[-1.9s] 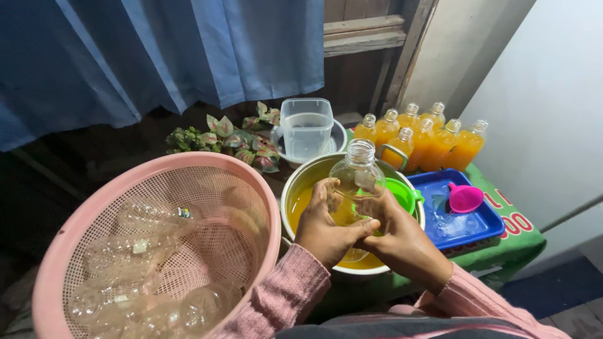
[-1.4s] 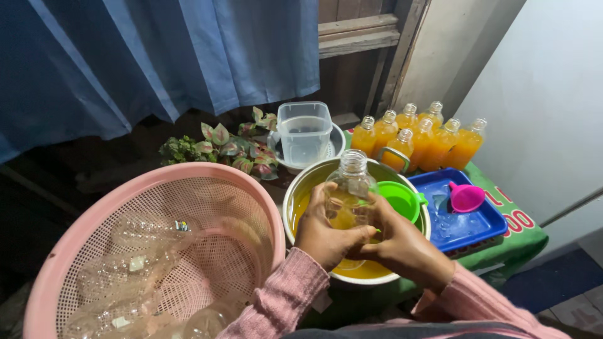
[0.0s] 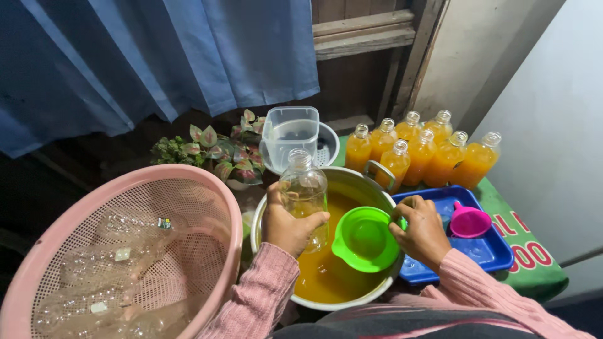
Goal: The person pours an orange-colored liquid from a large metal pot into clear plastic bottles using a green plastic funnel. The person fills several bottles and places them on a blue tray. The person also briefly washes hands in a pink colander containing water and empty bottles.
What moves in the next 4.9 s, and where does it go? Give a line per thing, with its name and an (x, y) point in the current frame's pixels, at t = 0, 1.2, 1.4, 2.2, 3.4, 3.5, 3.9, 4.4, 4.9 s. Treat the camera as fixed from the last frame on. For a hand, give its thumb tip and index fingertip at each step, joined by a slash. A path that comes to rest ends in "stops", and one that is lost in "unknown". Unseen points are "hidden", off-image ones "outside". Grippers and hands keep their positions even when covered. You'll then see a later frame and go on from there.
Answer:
clear plastic bottle: (305, 200) (294, 202) (293, 203) (296, 221) (309, 229) (311, 229) (312, 229) (315, 228) (315, 223)
green plastic spouted cup: (367, 239) (343, 252) (346, 256) (369, 193) (370, 185) (371, 186) (374, 186) (378, 184) (379, 181)
left hand: (325, 215)/(290, 184) (314, 219)/(279, 190) (314, 220)/(279, 190) (311, 241)/(284, 206) (324, 250)/(298, 212) (324, 251)/(299, 211) (324, 251)/(301, 210) (325, 250)/(303, 209) (333, 248)/(313, 207)
right hand: (391, 225)/(394, 218) (346, 246)/(349, 235) (353, 238)/(352, 228) (399, 167)/(405, 170) (393, 150)/(395, 147) (392, 150)/(393, 146) (393, 152)/(395, 145) (394, 150)/(392, 138) (406, 147)/(404, 139)

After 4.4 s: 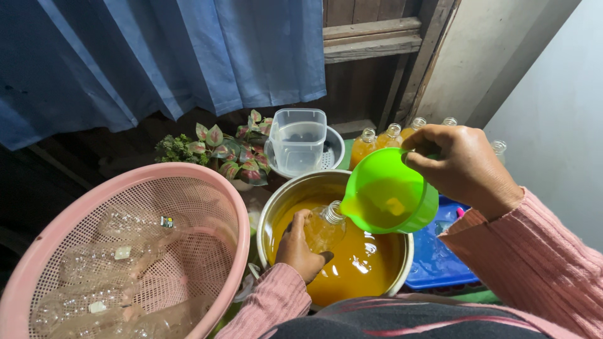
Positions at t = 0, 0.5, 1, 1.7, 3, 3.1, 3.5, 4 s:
clear plastic bottle: (320, 233) (322, 227) (335, 226) (330, 219) (317, 196) (318, 195) (325, 194) (327, 191)
green plastic spouted cup: (390, 191) (390, 187) (376, 184) (361, 174) (401, 189) (400, 192) (402, 199) (407, 194)
left hand: (330, 254)/(309, 213) (339, 253)/(319, 211) (331, 252)/(335, 199) (324, 237)/(321, 185) (315, 222)/(317, 176) (313, 221)/(319, 172) (315, 214)/(327, 172) (316, 213)/(324, 168)
right hand: (408, 157)/(406, 146) (418, 154)/(415, 147) (413, 166)/(412, 158) (417, 173)/(402, 155) (462, 180)/(459, 175) (464, 185)/(459, 180) (464, 191)/(457, 185) (466, 180)/(458, 175)

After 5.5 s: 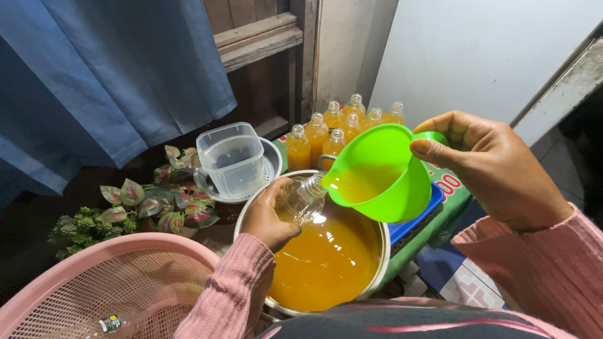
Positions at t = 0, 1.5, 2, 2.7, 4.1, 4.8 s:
right hand: (421, 142)/(411, 140) (415, 146)/(409, 142) (417, 146)/(411, 143) (404, 144)/(398, 141) (399, 145)/(392, 140) (397, 145)/(391, 140)

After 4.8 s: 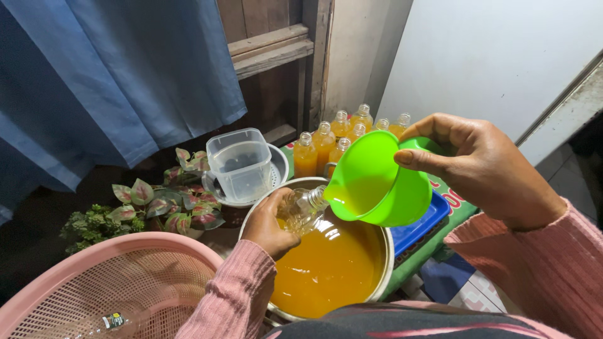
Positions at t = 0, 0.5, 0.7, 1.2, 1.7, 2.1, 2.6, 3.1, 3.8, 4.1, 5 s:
right hand: (402, 155)/(396, 150) (400, 157)/(396, 152) (397, 155)/(396, 152) (398, 159)/(393, 151) (395, 161)/(390, 154) (393, 163)/(388, 154) (391, 166)/(387, 155) (389, 166)/(384, 158) (379, 166)/(381, 156) (374, 164)/(379, 154) (360, 170)/(357, 142)

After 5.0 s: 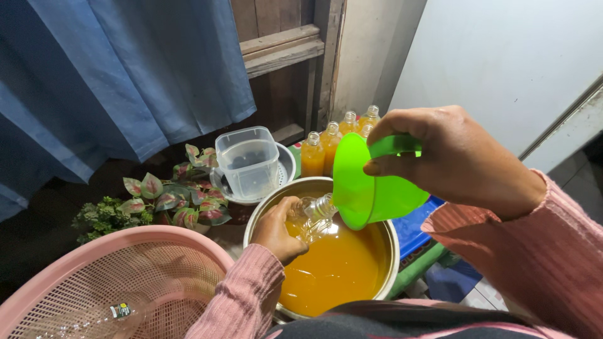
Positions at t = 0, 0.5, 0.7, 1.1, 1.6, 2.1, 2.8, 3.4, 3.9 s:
clear plastic bottle: (308, 218) (307, 219) (302, 216) (304, 213) (298, 229) (275, 251) (257, 265) (260, 259) (284, 227)
green plastic spouted cup: (379, 181) (374, 183) (376, 172) (381, 152) (375, 161) (344, 172) (302, 199) (315, 196) (349, 157)
left hand: (306, 242)/(298, 202) (305, 242)/(298, 205) (305, 240)/(296, 202) (310, 239)/(296, 195) (310, 256)/(288, 210) (295, 279)/(263, 234) (269, 295)/(235, 249) (274, 290)/(242, 243) (297, 255)/(265, 209)
right hand: (369, 170)/(367, 142) (364, 179)/(366, 150) (382, 159)/(378, 142) (432, 132)/(430, 120) (429, 136)/(424, 125) (393, 137)/(389, 126) (348, 167)/(340, 150) (368, 163)/(372, 161) (401, 121)/(401, 107)

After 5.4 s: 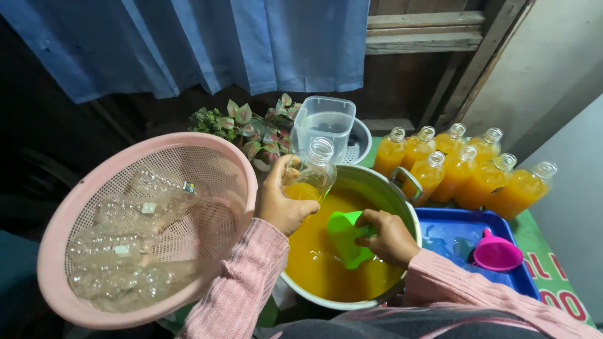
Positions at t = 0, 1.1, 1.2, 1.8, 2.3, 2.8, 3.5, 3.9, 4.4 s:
clear plastic bottle: (308, 179) (307, 172) (307, 171) (307, 170) (306, 172) (321, 156) (337, 162) (334, 160) (332, 161)
green plastic spouted cup: (351, 237) (363, 202) (364, 201) (374, 188) (375, 182) (390, 167) (402, 158) (396, 150) (396, 144)
left hand: (316, 202)/(299, 160) (312, 195)/(300, 153) (312, 195)/(300, 153) (313, 195)/(301, 153) (313, 196)/(300, 153) (331, 181)/(311, 140) (350, 185)/(321, 147) (346, 183)/(316, 145) (346, 186)/(315, 147)
right hand: (359, 242)/(359, 224) (405, 195)/(404, 190) (406, 193)/(408, 187) (421, 177)/(423, 173) (422, 166)/(422, 163) (439, 147)/(440, 146) (446, 134)/(444, 132) (441, 127)/(439, 124) (443, 118)/(443, 117)

